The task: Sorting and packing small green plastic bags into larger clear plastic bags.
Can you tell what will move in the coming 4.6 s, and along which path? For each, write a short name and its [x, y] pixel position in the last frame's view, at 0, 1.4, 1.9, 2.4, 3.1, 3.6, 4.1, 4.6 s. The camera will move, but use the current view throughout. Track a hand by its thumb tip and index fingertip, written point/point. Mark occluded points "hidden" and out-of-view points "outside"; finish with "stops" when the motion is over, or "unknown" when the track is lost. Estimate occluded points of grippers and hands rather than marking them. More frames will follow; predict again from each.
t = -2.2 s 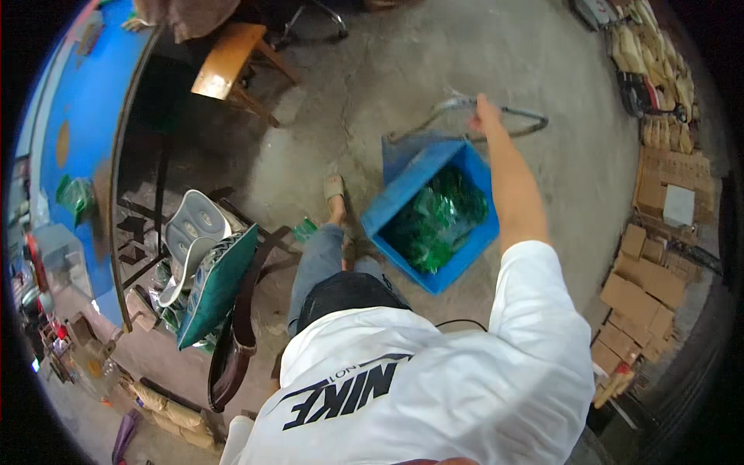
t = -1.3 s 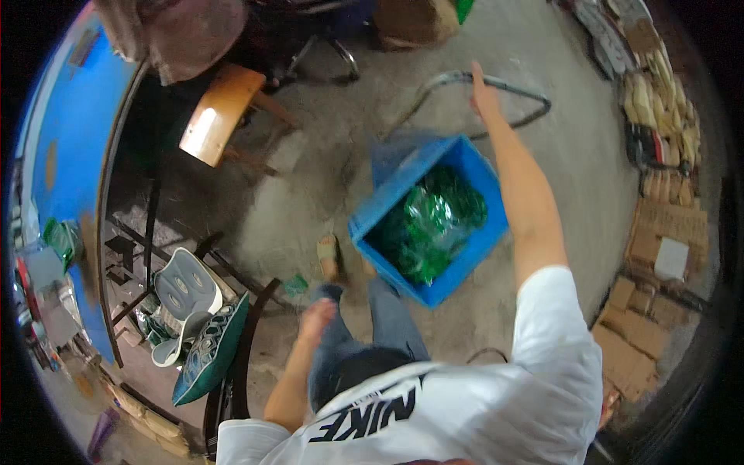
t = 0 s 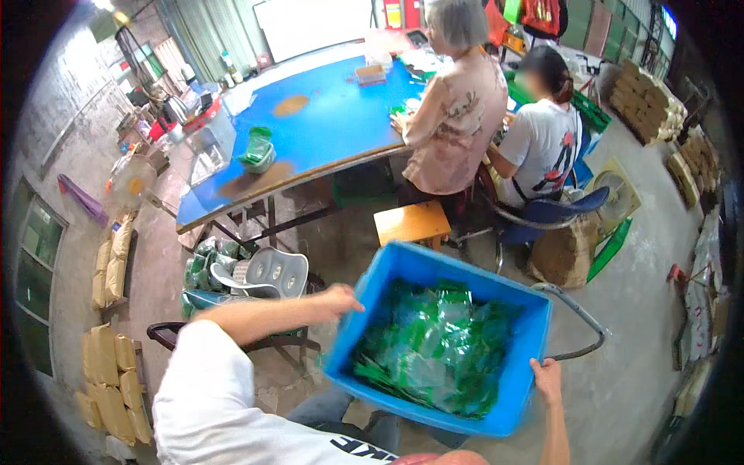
blue plastic crate: [438, 339] [263, 71] [263, 63] [257, 53] [267, 51] [269, 60] [270, 59] [275, 66]
pile of small green bags: [432, 346] [261, 78] [259, 64] [255, 54] [267, 54] [270, 61] [271, 63] [277, 71]
left hand: [358, 308]/[355, 300] [230, 127]/[225, 125] [246, 97]/[236, 95] [253, 74]/[251, 74] [249, 83]/[250, 88] [251, 107]/[248, 101] [254, 109]/[246, 101] [244, 95]/[266, 103]
right hand: [529, 355]/[533, 362] [341, 99]/[340, 104] [310, 73]/[309, 77] [304, 58]/[308, 58] [296, 66]/[302, 69] [300, 91]/[304, 90] [303, 94]/[305, 93] [305, 105]/[308, 102]

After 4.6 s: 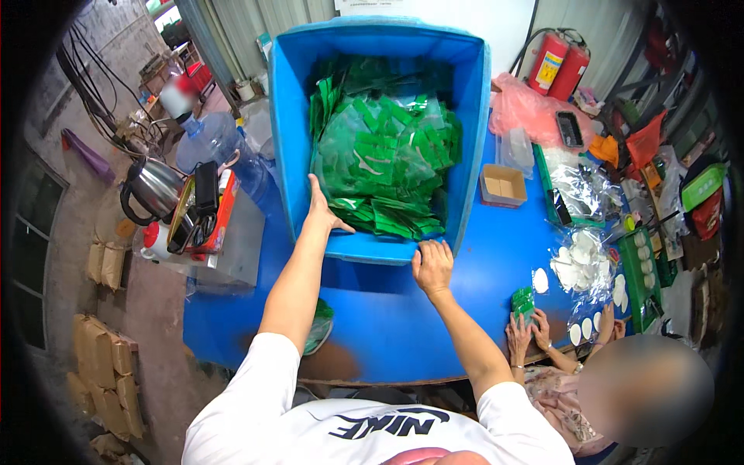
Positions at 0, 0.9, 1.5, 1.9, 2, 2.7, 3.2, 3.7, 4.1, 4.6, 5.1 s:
blue plastic crate: [381, 139] [387, 136] [406, 122] [415, 120] [424, 125] [417, 131] [409, 125] [413, 122] [394, 133] hidden hidden
pile of small green bags: [384, 153] [387, 164] [391, 158] [401, 161] [409, 167] [398, 175] [387, 174] [392, 175] [392, 182] [396, 208] [415, 240]
left hand: [309, 173]/[345, 187] [346, 164]/[364, 153] [346, 172]/[362, 161] [363, 182]/[379, 172] [367, 186]/[383, 176] [344, 190]/[358, 181] [345, 192]/[359, 185] [351, 186]/[364, 180] [354, 194]/[365, 188] [354, 248]/[365, 243] [353, 318]/[362, 314]
right hand: [416, 251]/[421, 245] [446, 195]/[446, 192] [453, 164]/[454, 171] [469, 175]/[473, 174] [475, 187]/[477, 186] [430, 123]/[437, 114] [342, 150]/[364, 143] [408, 111]/[422, 105] unknown

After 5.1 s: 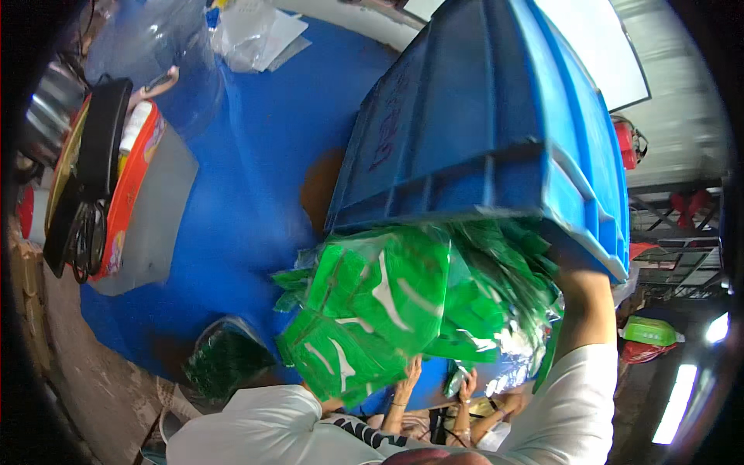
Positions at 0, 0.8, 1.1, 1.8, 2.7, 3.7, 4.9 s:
pile of small green bags: [413, 302] [401, 305] [380, 309] [344, 298] [378, 303] [364, 284] [362, 304]
left hand: [310, 379]/[326, 383] [400, 286]/[425, 286] [372, 296]/[414, 288] [363, 300]/[398, 309] [336, 348]/[324, 312] [333, 347]/[315, 305] [318, 346]/[303, 323]

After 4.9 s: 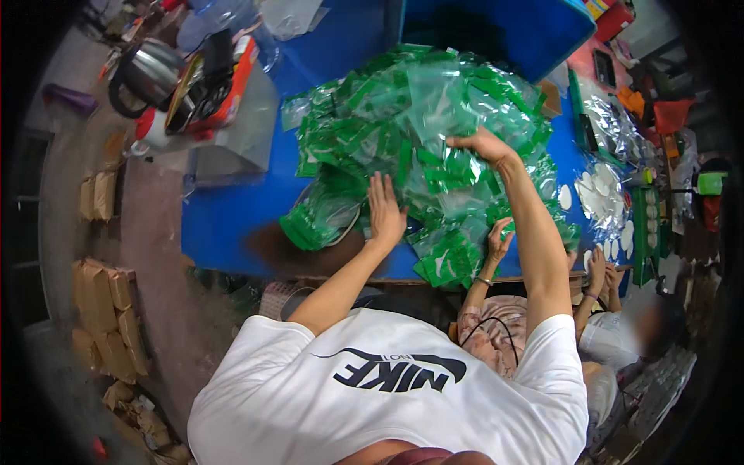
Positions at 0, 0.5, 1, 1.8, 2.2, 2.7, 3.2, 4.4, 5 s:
pile of small green bags: [430, 145] [430, 158] [424, 157] [428, 175] [424, 182] [432, 147] [441, 168] [402, 149] [402, 149]
small white plastic tub: [329, 212] [329, 212] [329, 212] [293, 238] [294, 237] [291, 253] [340, 275] [427, 260] [427, 260]
stack of small green bags: [320, 214] [320, 214] [320, 214] [293, 231] [290, 231] [285, 247] [336, 269] [424, 258] [424, 258]
left hand: [405, 207]/[386, 174] [293, 262]/[288, 256] [302, 191]/[302, 186] [264, 219]/[268, 219] [270, 215]/[276, 206] [260, 236]/[267, 225] [307, 245]/[313, 234] [278, 288]/[284, 275] [288, 286]/[285, 272]
right hand: [446, 139]/[445, 129] [425, 164]/[442, 128] [387, 233]/[417, 212] [357, 183]/[404, 170] [374, 197]/[411, 184] [400, 176]/[451, 170] [388, 202]/[421, 186] [291, 209]/[297, 185] [428, 217]/[491, 230]

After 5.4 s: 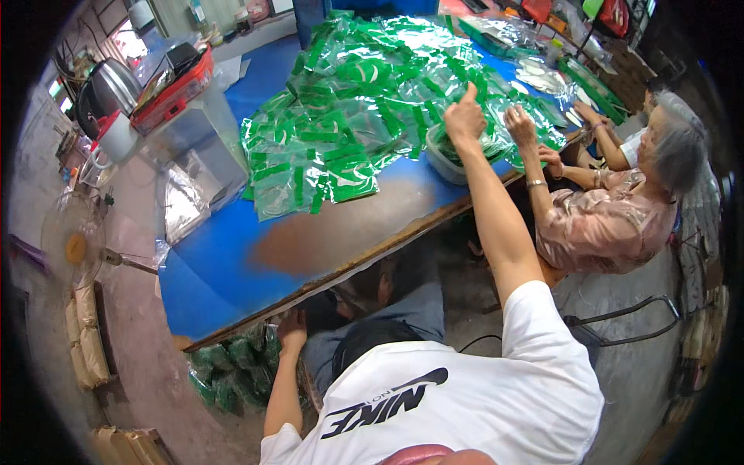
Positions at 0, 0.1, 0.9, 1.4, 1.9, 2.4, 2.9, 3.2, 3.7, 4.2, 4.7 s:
stack of small green bags: [463, 130] [467, 128] [271, 223] [311, 205] [308, 198] [254, 240] [262, 241] [255, 247] [254, 263] [319, 279] [346, 225]
left hand: [304, 313]/[295, 310] [297, 319]/[291, 317] [303, 307]/[301, 308] [337, 305]/[333, 306] [436, 286]/[434, 281] [300, 298]/[244, 272] [279, 267]/[246, 229] [277, 275]/[239, 234] [267, 284]/[235, 256] [296, 285]/[318, 269] [212, 191]/[206, 198]
right hand: [452, 102]/[472, 80] [472, 100]/[483, 86] [286, 191]/[275, 176] [326, 168]/[315, 150] [336, 160]/[329, 138] [270, 210]/[262, 192] [279, 267]/[264, 213] [278, 279]/[263, 216] [291, 237]/[287, 249] [305, 254]/[297, 250] [362, 198]/[350, 198]

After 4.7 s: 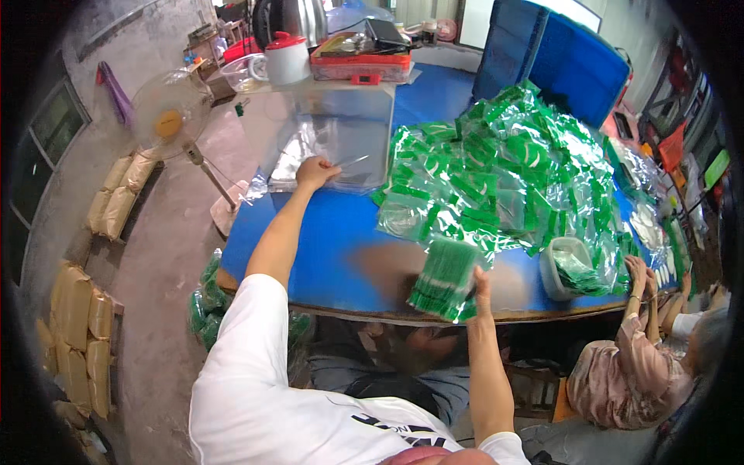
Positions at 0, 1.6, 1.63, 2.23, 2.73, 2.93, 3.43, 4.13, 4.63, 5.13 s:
stack of small green bags: [449, 280] [436, 294] [432, 295] [436, 289] [434, 293] [441, 296] [432, 297] [419, 234] [423, 276] [428, 293]
large clear plastic bag: [331, 163] [333, 266] [334, 265] [343, 260] [340, 260] [348, 262] [430, 271] [406, 257] [414, 296] [423, 302]
left hand: [339, 168]/[328, 170] [367, 259]/[362, 257] [367, 258]/[363, 257] [372, 251]/[373, 252] [375, 250]/[376, 248] [365, 242]/[366, 240] [426, 279]/[425, 277] [459, 269]/[456, 266] [521, 326]/[525, 282] [493, 265]/[484, 253]
right hand: [479, 267]/[462, 258] [450, 275]/[446, 269] [441, 275]/[437, 272] [446, 267]/[436, 269] [442, 272]/[434, 277] [448, 274]/[440, 276] [441, 264]/[431, 266] [446, 237]/[437, 228] [466, 260]/[450, 238] [442, 282]/[431, 275]

